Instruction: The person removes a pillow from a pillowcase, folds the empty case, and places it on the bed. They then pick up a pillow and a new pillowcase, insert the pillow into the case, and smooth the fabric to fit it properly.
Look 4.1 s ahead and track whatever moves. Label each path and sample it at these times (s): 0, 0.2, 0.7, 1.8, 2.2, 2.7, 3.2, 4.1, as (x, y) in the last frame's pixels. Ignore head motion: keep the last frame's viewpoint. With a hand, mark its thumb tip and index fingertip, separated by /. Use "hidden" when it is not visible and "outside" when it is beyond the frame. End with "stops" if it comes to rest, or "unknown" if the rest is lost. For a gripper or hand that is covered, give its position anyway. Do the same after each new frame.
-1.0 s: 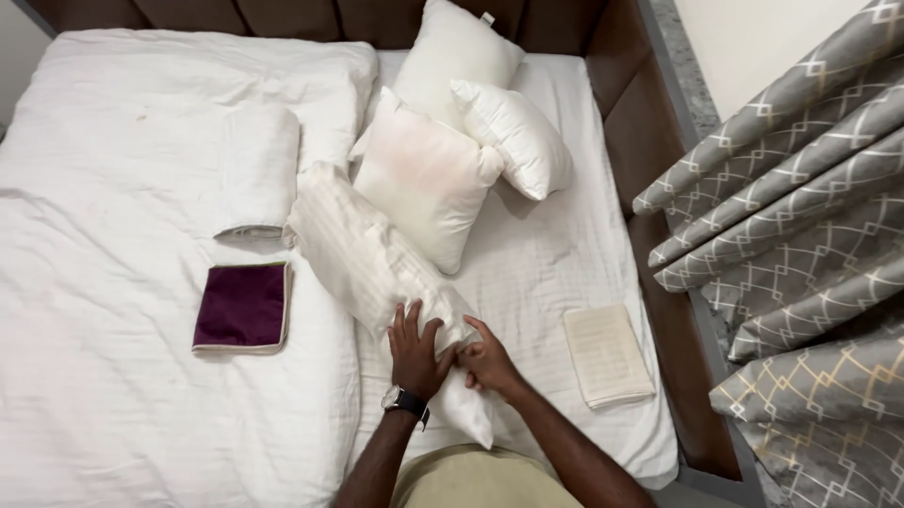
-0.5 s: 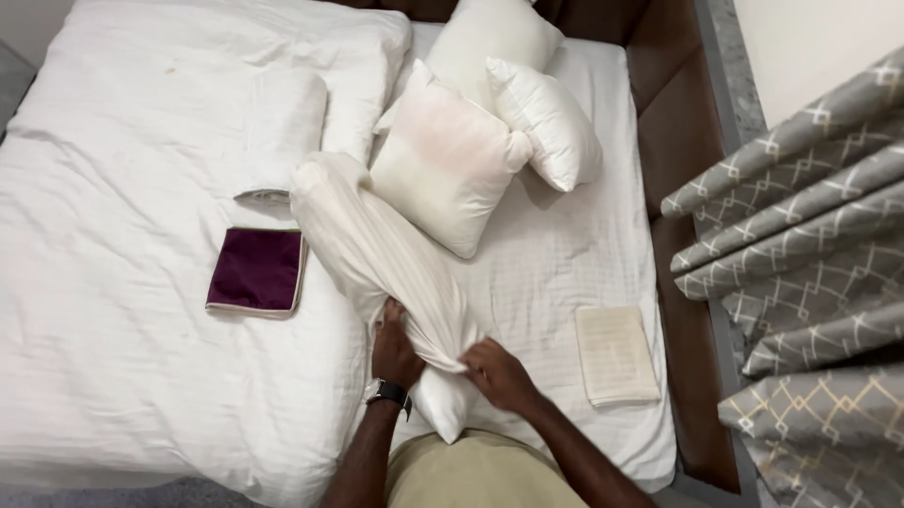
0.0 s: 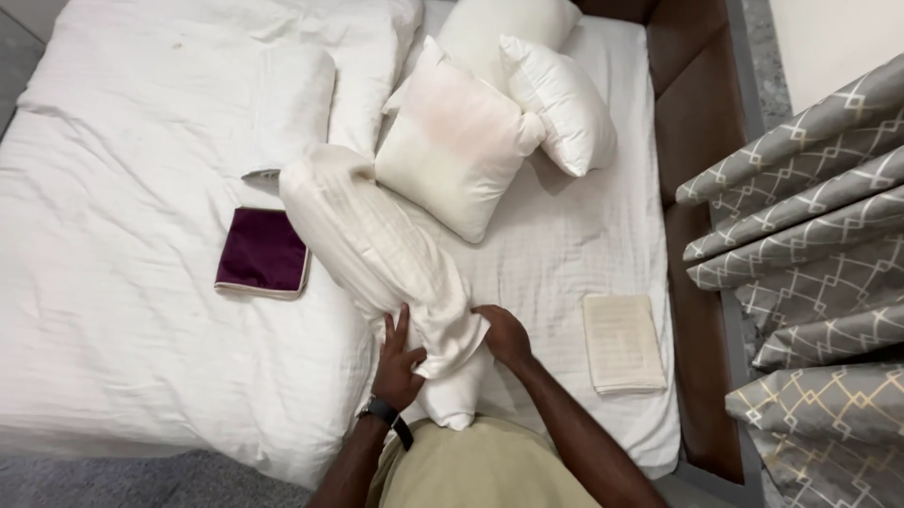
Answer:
cream striped pillowcase: (379, 254) (369, 266) (351, 288) (362, 207) (367, 216) (369, 233) (335, 256) (344, 270)
long white pillow: (452, 389) (436, 394) (413, 421) (415, 332) (411, 338) (411, 368) (404, 367) (416, 374)
left hand: (420, 372)/(422, 368) (410, 375)/(399, 371) (358, 430)/(360, 417) (431, 353)/(397, 307) (419, 332)/(378, 302) (388, 351)/(384, 346) (370, 390)/(349, 362) (374, 420)/(375, 392)
right hand: (489, 327)/(474, 308) (490, 340)/(481, 339) (485, 323)/(482, 341) (433, 327)/(426, 299) (433, 318)/(429, 316) (452, 345)/(449, 310) (425, 326)/(423, 325) (446, 362)/(458, 318)

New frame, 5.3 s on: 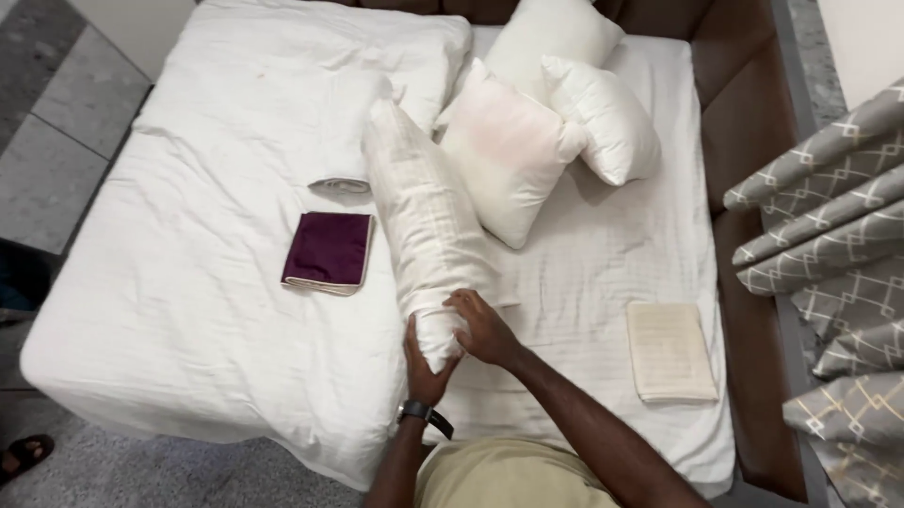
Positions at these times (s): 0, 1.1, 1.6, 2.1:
cream striped pillowcase: (428, 219) (392, 246) (376, 261) (392, 265)
long white pillow: (438, 339) (421, 371) (416, 371) hidden
left hand: (462, 352)/(409, 318) (404, 375)/(392, 364) (443, 378)/(432, 372) (450, 385)/(447, 384)
right hand: (450, 331)/(445, 308) (466, 347)/(462, 318) (426, 339)/(433, 334) (494, 377)/(496, 335)

